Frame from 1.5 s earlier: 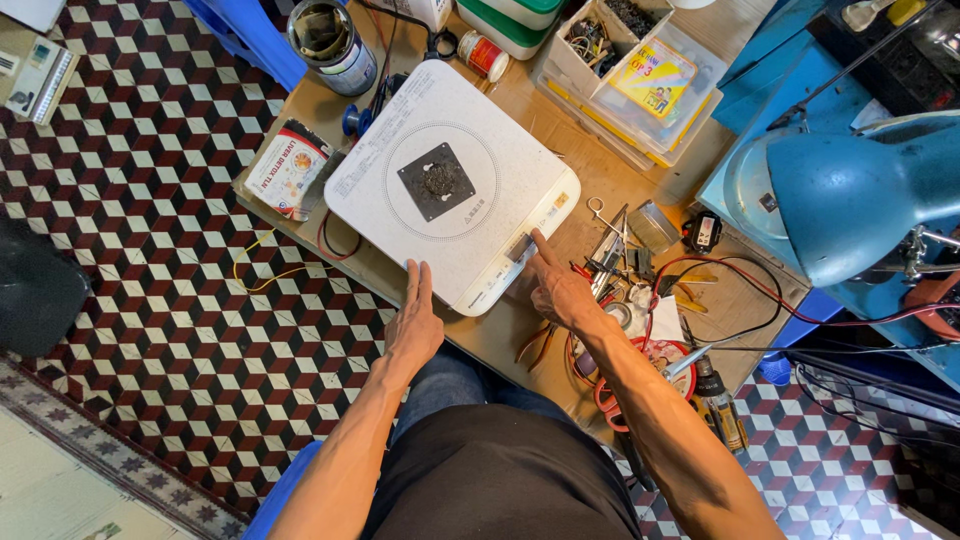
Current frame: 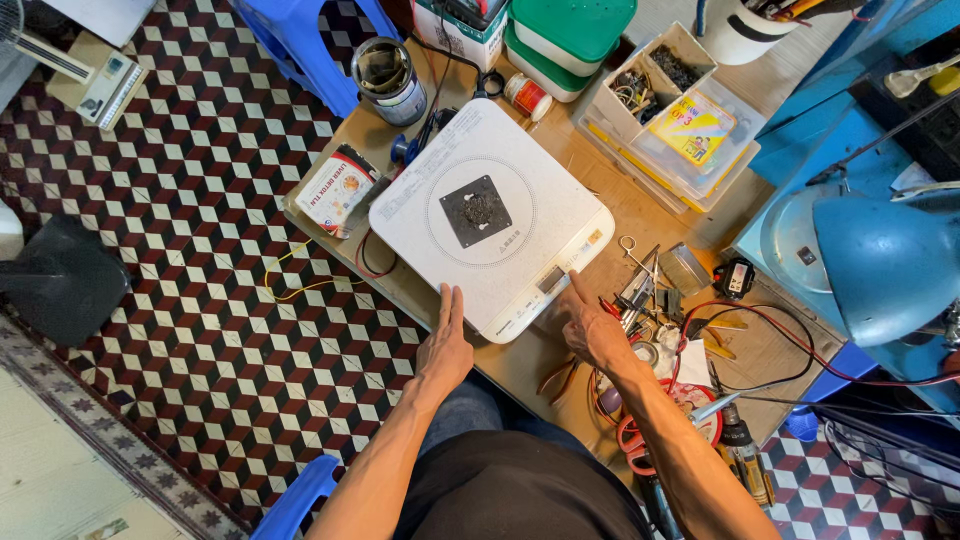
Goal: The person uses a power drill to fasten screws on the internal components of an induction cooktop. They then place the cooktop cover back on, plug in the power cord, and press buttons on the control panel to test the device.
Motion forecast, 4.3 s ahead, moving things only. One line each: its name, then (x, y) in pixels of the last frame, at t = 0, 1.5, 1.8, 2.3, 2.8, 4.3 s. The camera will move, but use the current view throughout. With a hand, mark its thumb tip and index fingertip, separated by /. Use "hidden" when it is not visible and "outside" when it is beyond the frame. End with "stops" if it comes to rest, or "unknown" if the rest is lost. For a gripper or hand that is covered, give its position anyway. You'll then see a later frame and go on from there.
right hand: (565, 315)/(558, 277) (571, 342)/(571, 338) (570, 333)/(562, 331) (576, 347)/(572, 337) (576, 345)/(572, 339) (567, 330)/(562, 309)

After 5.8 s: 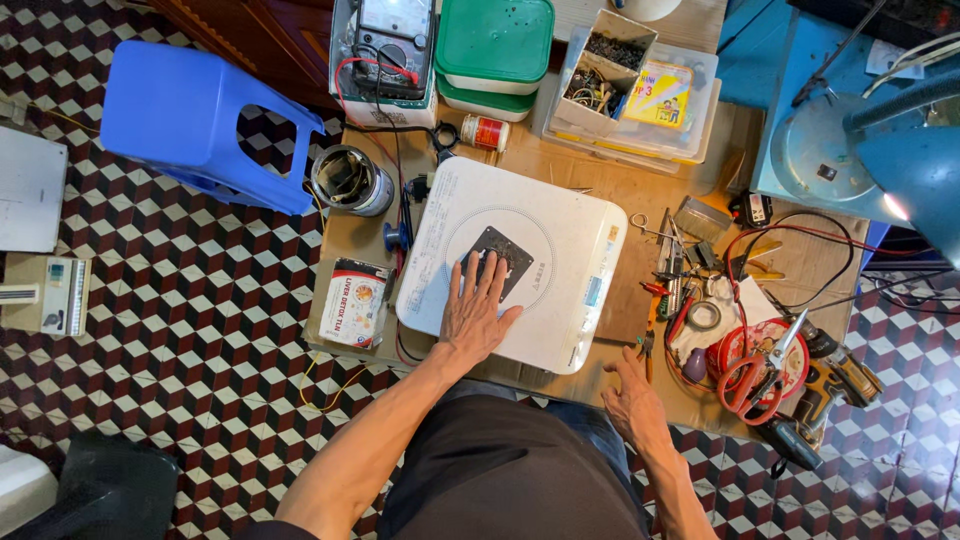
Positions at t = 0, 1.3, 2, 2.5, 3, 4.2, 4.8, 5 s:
left hand: (518, 310)/(500, 261) (518, 419)/(491, 403) (536, 396)/(513, 344) stops
right hand: (609, 390)/(612, 367) (630, 288)/(613, 273) (630, 288)/(617, 273) (630, 287)/(616, 279) (626, 337)/(618, 335) (643, 336)/(644, 333) stops

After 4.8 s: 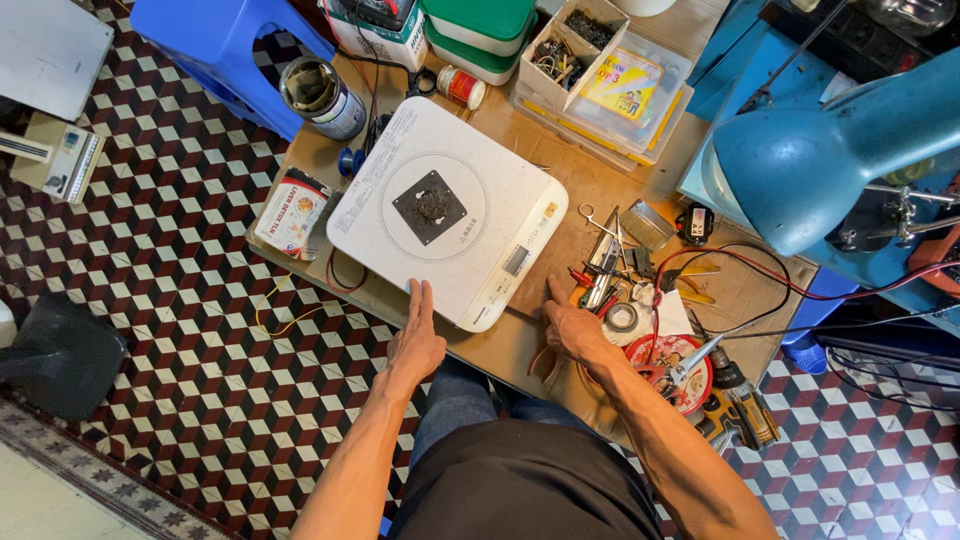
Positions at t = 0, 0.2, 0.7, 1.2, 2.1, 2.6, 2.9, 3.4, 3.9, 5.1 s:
black square metal plate: (429, 207) (429, 207) (429, 207) (429, 207) (420, 216) (428, 220) (424, 225) (305, 226) (295, 225) (295, 225)
left hand: (431, 344)/(418, 282) (432, 344)/(417, 281) (431, 340)/(418, 282) (402, 290)/(398, 267) (367, 215)/(374, 207) (373, 219)/(381, 210) (365, 213)/(375, 209) (258, 230)/(258, 225) (332, 240)/(324, 240) (670, 447)/(646, 430)
right hand: (556, 322)/(559, 325) (555, 326)/(557, 322) (559, 325)/(558, 319) (533, 290)/(525, 288) (444, 220)/(450, 209) (441, 220)/(449, 210) (436, 223)/(446, 216) (294, 204)/(303, 195) (486, 260)/(497, 253) (626, 375)/(627, 369)

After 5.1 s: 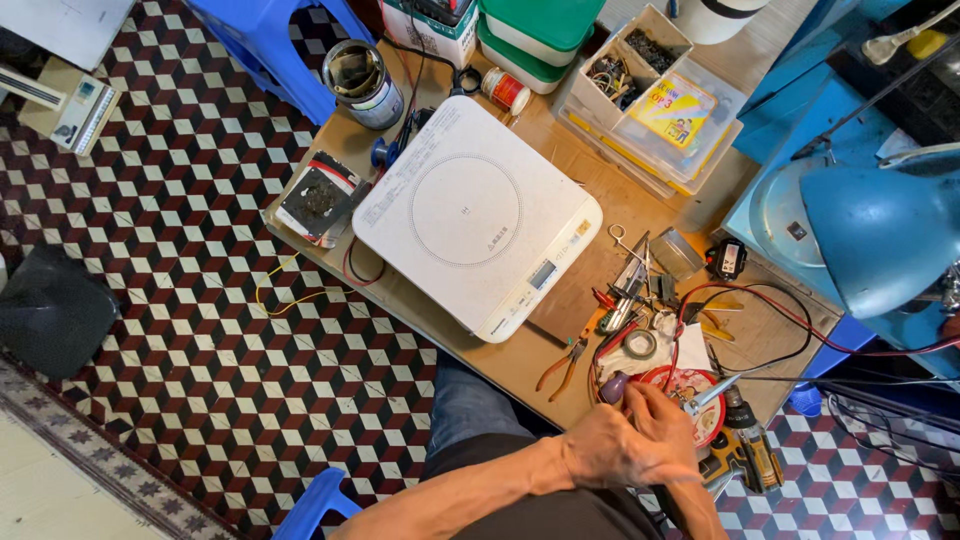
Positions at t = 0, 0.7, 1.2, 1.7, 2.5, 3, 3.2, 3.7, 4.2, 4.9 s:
left hand: (676, 477)/(653, 456) (493, 335)/(463, 277) stops
right hand: (632, 394)/(633, 388) (575, 303)/(590, 247) (576, 309)/(577, 289) (582, 304)/(580, 261) (588, 287)/(580, 265) (587, 294)/(572, 268) (583, 297)/(570, 280) (579, 298)/(564, 274) (579, 277)/(577, 249) (581, 293)/(569, 265)

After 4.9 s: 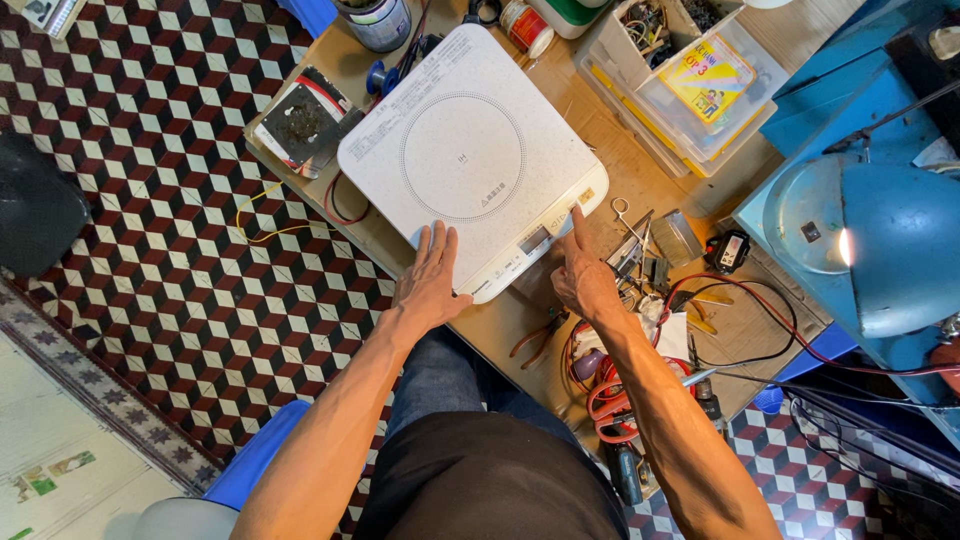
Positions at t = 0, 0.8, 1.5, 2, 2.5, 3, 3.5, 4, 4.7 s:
right hand: (566, 264)/(558, 233) (578, 254)/(569, 235) (574, 261)/(564, 237) (575, 261)/(566, 238) (575, 258)/(569, 239) (570, 266)/(567, 234) (547, 315)/(551, 298) (551, 319)/(554, 305) (556, 311)/(553, 296)

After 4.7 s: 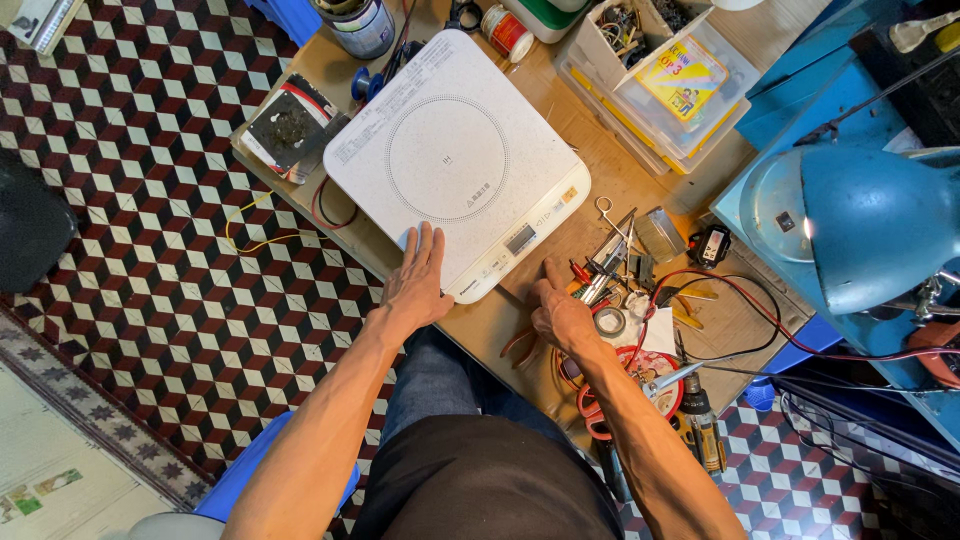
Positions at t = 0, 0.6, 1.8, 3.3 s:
right hand: (546, 309)/(543, 295) (558, 269)/(550, 245) (553, 282)/(540, 249) (541, 311)/(534, 298)

